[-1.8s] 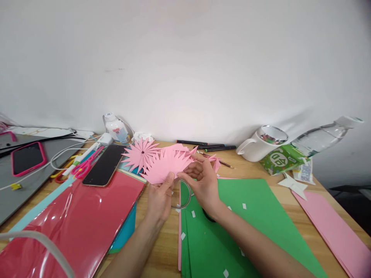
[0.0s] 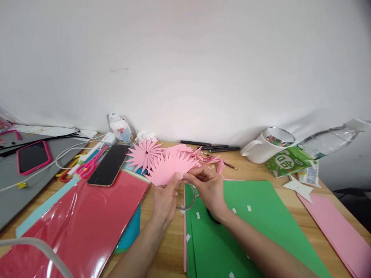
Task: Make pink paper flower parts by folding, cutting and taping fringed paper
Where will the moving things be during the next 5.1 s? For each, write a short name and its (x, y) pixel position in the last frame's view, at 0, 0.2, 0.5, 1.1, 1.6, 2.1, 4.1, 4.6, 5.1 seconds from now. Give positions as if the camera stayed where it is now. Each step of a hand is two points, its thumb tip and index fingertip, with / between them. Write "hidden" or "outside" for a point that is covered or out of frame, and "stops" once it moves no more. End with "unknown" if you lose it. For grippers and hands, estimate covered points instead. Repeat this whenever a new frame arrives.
pink folded paper fan: (172, 168) (172, 167) (168, 165) (174, 171) (172, 175) (171, 174) (169, 168) (184, 174) (174, 169)
thin roll of white tape: (185, 196) (185, 196) (182, 195) (188, 194) (188, 197) (188, 193) (187, 190) (193, 199) (179, 214)
black-handled scissors: (213, 215) (213, 215) (213, 215) (213, 215) (216, 206) (221, 195) (229, 209) (235, 218) (235, 218)
left hand: (182, 172)/(171, 161) (183, 173)/(173, 164) (178, 170)/(170, 165) (184, 175)/(181, 185) (185, 179)/(181, 191) (180, 176)/(176, 187) (182, 174)/(175, 178) (195, 182)/(184, 175) (188, 178)/(184, 171)
right hand: (182, 176)/(189, 175) (183, 175)/(192, 172) (183, 177)/(185, 177) (199, 195)/(196, 197) (197, 198)/(196, 197) (196, 200)/(190, 199) (205, 200)/(203, 204) (216, 192)/(214, 198) (200, 181)/(199, 181)

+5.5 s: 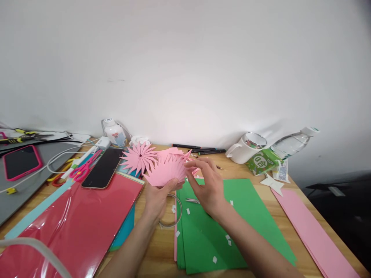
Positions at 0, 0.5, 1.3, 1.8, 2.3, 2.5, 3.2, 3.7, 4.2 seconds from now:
pink folded paper fan: (166, 171) (169, 173) (172, 173) (174, 174) (167, 173) (164, 169) (161, 170) (160, 170) (166, 171)
left hand: (180, 178)/(171, 167) (183, 180)/(177, 171) (184, 183)/(178, 171) (185, 183)/(180, 171) (174, 181)/(173, 176) (172, 177)/(170, 175) (174, 174)/(168, 171) (173, 174)/(167, 171) (178, 178)/(172, 178)
right hand: (190, 170)/(186, 167) (187, 171)/(188, 150) (187, 177)/(189, 153) (187, 178)/(187, 155) (179, 175)/(186, 146) (180, 174)/(183, 152) (181, 184)/(182, 186) (186, 184)/(183, 181) (189, 187)/(178, 181)

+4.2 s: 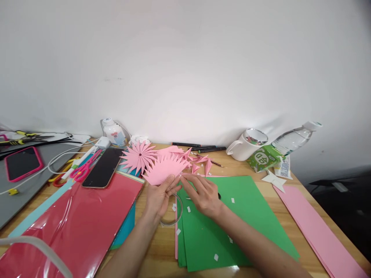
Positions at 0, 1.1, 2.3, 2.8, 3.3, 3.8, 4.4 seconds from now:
left hand: (177, 176)/(172, 176) (181, 178)/(172, 164) (182, 177)/(173, 170) (183, 179)/(176, 171) (182, 178)/(175, 172) (180, 177)/(174, 172) (178, 177)/(171, 170)
right hand: (189, 185)/(178, 179) (183, 170)/(186, 174) (183, 175)/(183, 179) (185, 174)/(185, 180) (182, 177)/(182, 181) (181, 175)/(181, 180) (178, 173)/(181, 180)

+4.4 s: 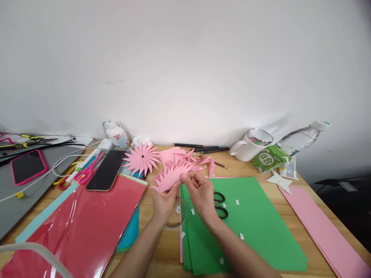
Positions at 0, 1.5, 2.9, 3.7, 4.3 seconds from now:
left hand: (182, 179)/(175, 172) (185, 180)/(179, 171) (187, 182)/(182, 179) (186, 181)/(182, 178) (188, 182)/(183, 174)
right hand: (182, 175)/(186, 182) (188, 178)/(187, 181) (189, 179)/(189, 181) stops

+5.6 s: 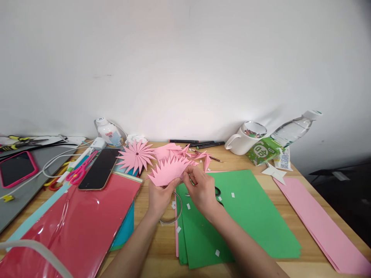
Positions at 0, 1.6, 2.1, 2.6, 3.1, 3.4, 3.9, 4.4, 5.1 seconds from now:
pink folded paper fan: (169, 171) (168, 170) (170, 171) (170, 171) (171, 171) (170, 170) (167, 167) (157, 166) (148, 168)
thin roll of white tape: (170, 208) (170, 208) (170, 208) (170, 208) (170, 208) (170, 208) (170, 208) (167, 207) (168, 185)
black-handled scissors: (211, 197) (211, 197) (211, 197) (211, 197) (211, 197) (211, 197) (211, 197) (211, 197) (203, 200)
left hand: (183, 178)/(175, 168) (182, 177)/(175, 167) (184, 179)/(175, 167) (184, 179)/(176, 168) (183, 179)/(172, 165) (181, 178)/(170, 163) (178, 175)/(166, 163) (170, 171)/(164, 171) (159, 168)/(158, 179)
right hand: (187, 172)/(184, 177) (187, 163)/(181, 159) (186, 162)/(182, 164) (185, 164)/(184, 162) (180, 169)/(184, 159) (181, 170)/(183, 156) (191, 160)/(193, 154) (176, 217)/(176, 221) (204, 188)/(192, 186)

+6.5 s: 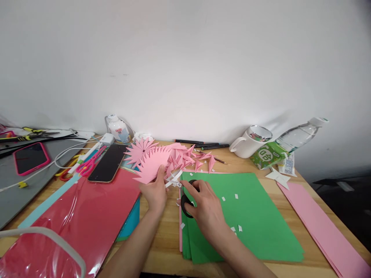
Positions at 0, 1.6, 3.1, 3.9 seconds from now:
pink folded paper fan: (153, 164) hidden (160, 165) (154, 162)
black-handled scissors: (184, 198) (190, 195) (216, 176) (206, 188)
right hand: (190, 199)/(179, 182) (186, 199)/(185, 181) (209, 179)/(208, 172) (201, 185)/(198, 184)

